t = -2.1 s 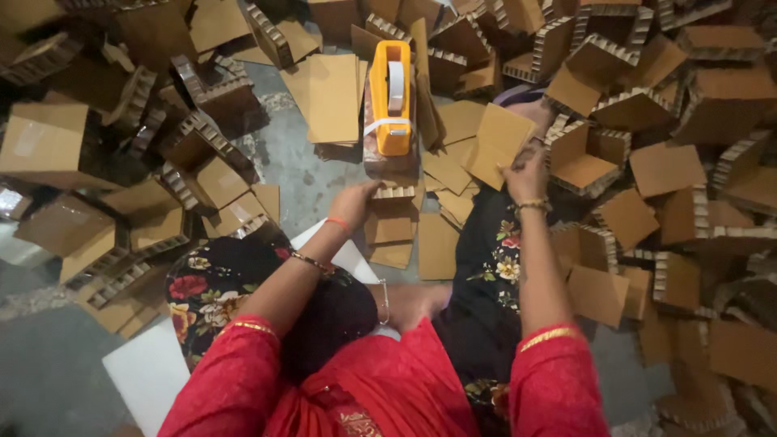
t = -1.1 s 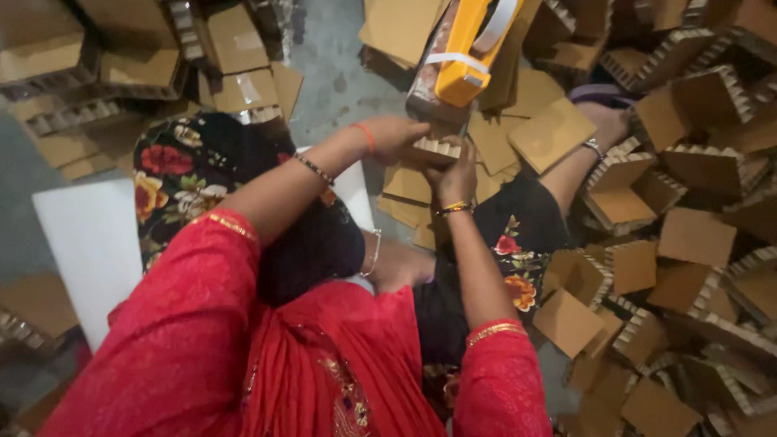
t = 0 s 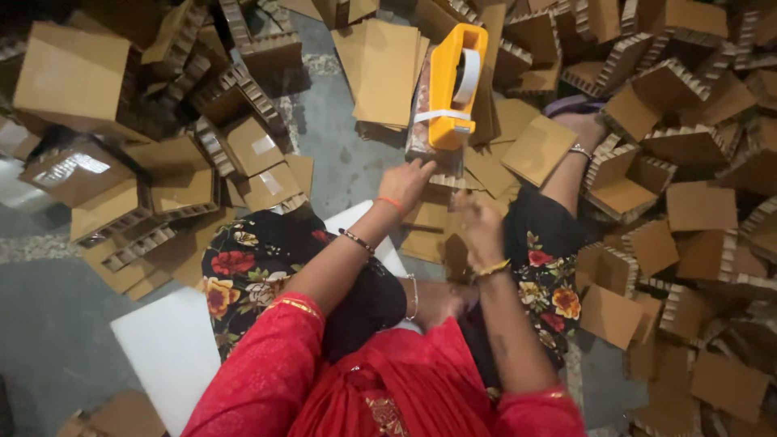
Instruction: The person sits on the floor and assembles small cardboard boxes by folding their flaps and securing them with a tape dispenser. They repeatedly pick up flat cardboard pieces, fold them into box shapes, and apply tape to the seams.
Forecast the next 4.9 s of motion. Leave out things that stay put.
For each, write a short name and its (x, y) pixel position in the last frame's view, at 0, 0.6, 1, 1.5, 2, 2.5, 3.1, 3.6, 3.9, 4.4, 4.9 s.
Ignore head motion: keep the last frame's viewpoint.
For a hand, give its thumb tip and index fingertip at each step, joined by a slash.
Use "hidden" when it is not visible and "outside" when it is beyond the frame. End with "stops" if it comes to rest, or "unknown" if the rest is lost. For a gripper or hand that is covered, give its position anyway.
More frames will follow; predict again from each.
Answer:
folded honeycomb cardboard corner: (435, 198) (436, 203) (442, 201) (451, 162) (437, 198) (432, 199) (424, 197) (432, 197) (437, 193) (435, 194) (440, 199)
left hand: (420, 176)/(429, 167) (422, 180)/(432, 174) (431, 193)/(442, 183) (426, 171)/(417, 150) (416, 192)/(409, 183) (425, 197)/(428, 173) (414, 184)/(418, 177) (415, 178)/(423, 172) (419, 176)/(425, 172) (425, 183)/(422, 176) (426, 188)/(427, 181)
right hand: (462, 194)/(459, 200) (452, 160)/(456, 152) (450, 178)/(454, 178) (503, 176)/(480, 163) (456, 194)/(453, 176) (443, 194)/(444, 175) (388, 253)/(379, 233) (478, 90)/(478, 95) (464, 99)/(471, 108) (443, 198)/(447, 208) (456, 150)/(462, 149)

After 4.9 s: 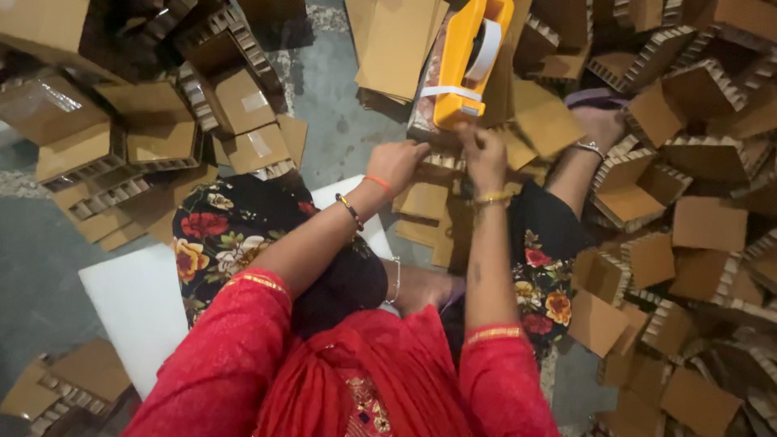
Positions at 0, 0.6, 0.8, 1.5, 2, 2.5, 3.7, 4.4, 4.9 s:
folded honeycomb cardboard corner: (432, 180) (438, 178) (430, 173) (427, 159) (433, 162) (435, 161) (421, 132) hidden hidden
folded honeycomb cardboard corner: (637, 182) (637, 182) (637, 182) (637, 182) (637, 182) (637, 182) (637, 182) (645, 175) (461, 180)
left hand: (419, 166)/(421, 159) (422, 177)/(439, 169) (423, 171)/(440, 156) (413, 154)/(416, 136) (417, 158)/(424, 141) (415, 158)/(420, 137) (395, 133)/(401, 109) (424, 212)/(448, 185) (399, 188)/(405, 184)
right hand: (455, 128)/(463, 127) (469, 151)/(469, 149) (433, 172)/(446, 147) (468, 127)/(474, 120) (465, 154)/(461, 164) (433, 176)/(454, 175) (518, 170)/(524, 168) (649, 200)/(670, 202) (493, 180)/(495, 155)

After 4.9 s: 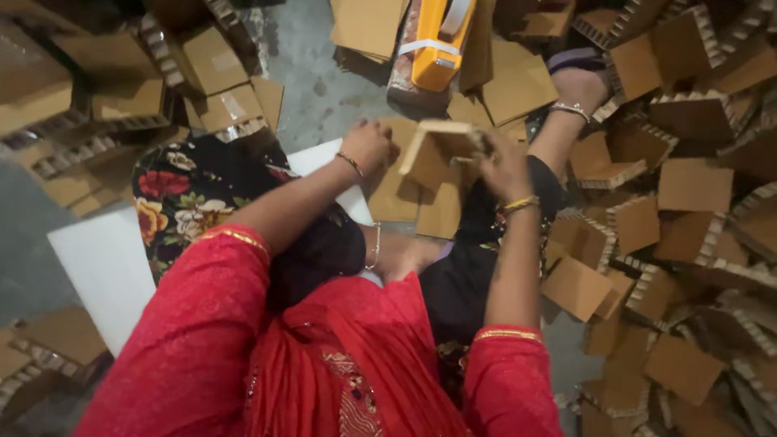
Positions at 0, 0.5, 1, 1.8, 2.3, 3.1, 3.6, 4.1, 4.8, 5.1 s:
folded honeycomb cardboard corner: (444, 152) (386, 196) (407, 183) (424, 152) (427, 157) (413, 160) (387, 168) (407, 162) (412, 170) (426, 163)
flat tan cardboard sheet: (518, 85) (518, 85) (518, 85) (547, 72) (507, 61) stops
flat brown cardboard square: hidden hidden hidden (480, 120) (499, 131) (494, 122) (411, 154) (405, 163) (408, 164) (428, 155)
left hand: (383, 164)/(389, 160) (386, 159)/(396, 124) (412, 197)/(416, 162) (415, 147)/(420, 139) (406, 140)/(417, 131) (402, 129)/(418, 120) (410, 138)/(404, 129) (386, 165)/(414, 138) (386, 154)/(408, 135) (408, 155)/(418, 112)
right hand: (478, 155)/(480, 128) (419, 182)/(406, 173) (422, 179)/(423, 163) (520, 92)/(581, 85) (485, 143)/(525, 122) (466, 136)/(507, 114) (398, 194)/(418, 164) (375, 176)/(415, 159) (422, 156)/(435, 137) (404, 158)/(403, 138)

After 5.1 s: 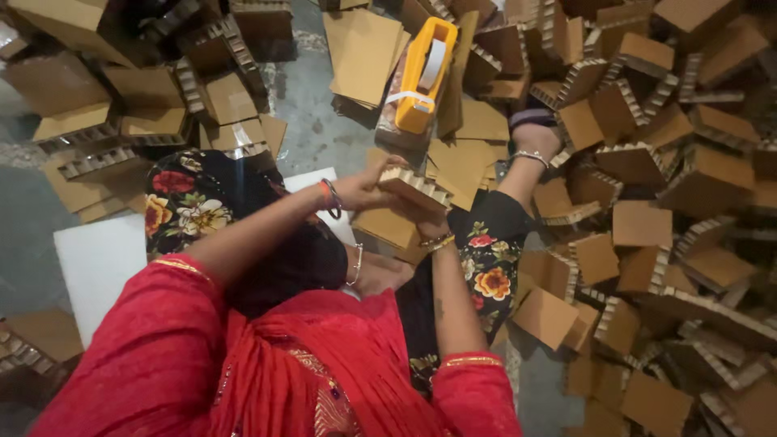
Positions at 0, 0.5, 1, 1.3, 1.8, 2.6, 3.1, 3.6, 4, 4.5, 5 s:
folded honeycomb cardboard corner: (403, 204) (400, 196) (394, 183) (392, 181) (392, 181) (409, 221) (415, 170) (396, 192) (395, 187) (398, 179) (393, 173)
flat brown cardboard square: (410, 198) (402, 186) (392, 167) (389, 164) (391, 165) hidden hidden hidden hidden hidden hidden
left hand: (392, 198)/(403, 159) (385, 191)/(394, 174) (387, 184)/(385, 182) (387, 179)/(388, 174) (389, 183)/(390, 174) (391, 208)/(406, 187) (392, 192)/(388, 146) (385, 177)/(394, 161) (384, 173)/(395, 161) (389, 163)/(397, 146) (383, 158)/(395, 147)
right hand: (392, 201)/(391, 183) (406, 194)/(414, 185) (443, 83)/(440, 100) (401, 163)/(399, 175) (416, 119)/(423, 134) (417, 195)/(423, 178) (422, 192)/(435, 175) (403, 187)/(415, 163) (438, 83)/(438, 91) (412, 172)/(413, 190) (415, 119)/(419, 129)

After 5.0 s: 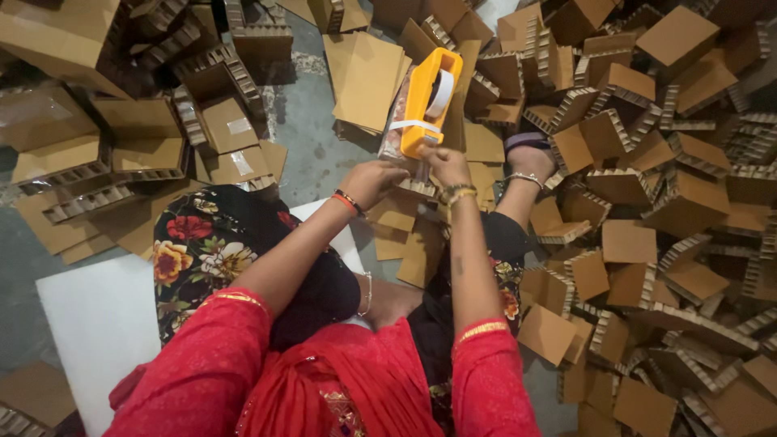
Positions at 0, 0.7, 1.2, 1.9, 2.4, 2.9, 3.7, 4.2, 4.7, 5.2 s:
folded honeycomb cardboard corner: (404, 200) (420, 223) (420, 201) (412, 191) (420, 184) (427, 191) (262, 69) hidden hidden hidden
folded honeycomb cardboard corner: (557, 222) (557, 222) (557, 222) (557, 222) (557, 222) (557, 222) (557, 222) (590, 188) (401, 232) (391, 224)
left hand: (395, 186)/(406, 176) (404, 211)/(422, 198) (404, 224)/(417, 174) (402, 215)/(406, 177) (405, 214)/(411, 171) (402, 224)/(419, 184) (285, 95)/(292, 77) (382, 200)/(378, 174) (375, 195)/(380, 166) (387, 204)/(394, 198)
right hand: (422, 149)/(424, 158) (436, 213)/(444, 191) (429, 209)/(438, 192) (452, 139)/(443, 156) (420, 191)/(446, 185) (428, 167)/(430, 172) (529, 215)/(539, 213) (559, 208)/(577, 204) (426, 223)/(413, 209) (411, 212)/(414, 200)

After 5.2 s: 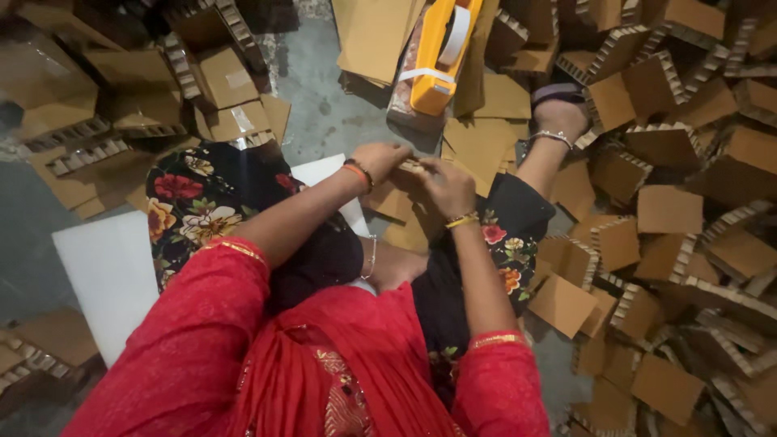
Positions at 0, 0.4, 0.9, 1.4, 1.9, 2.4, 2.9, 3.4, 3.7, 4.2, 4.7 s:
folded honeycomb cardboard corner: (401, 186) (403, 171) (392, 179) (412, 181) (429, 178) (420, 173) (404, 161) (397, 159) (400, 161) (409, 178) (403, 179)
flat brown cardboard square: (478, 152) (479, 156) (423, 185) (415, 174) (431, 165) (422, 165) (411, 146) (405, 141) (407, 144) hidden hidden
left hand: (398, 164)/(406, 157) (390, 160)/(402, 146) (391, 156)/(404, 142) (402, 178)/(407, 154) (418, 175)/(418, 128) (409, 179)/(410, 136) (401, 163)/(402, 138) (400, 159)/(401, 132) (401, 162)/(399, 131) (401, 179)/(411, 158) (402, 183)/(410, 157)
right hand: (422, 172)/(426, 160) (456, 174)/(493, 151) (427, 192)/(441, 189) (404, 179)/(423, 162) (410, 182)/(412, 157) (405, 178)/(411, 158) (447, 66)/(448, 79) (418, 155)/(431, 172) (437, 106)/(428, 113) (441, 165)/(432, 160) (413, 212)/(416, 169)

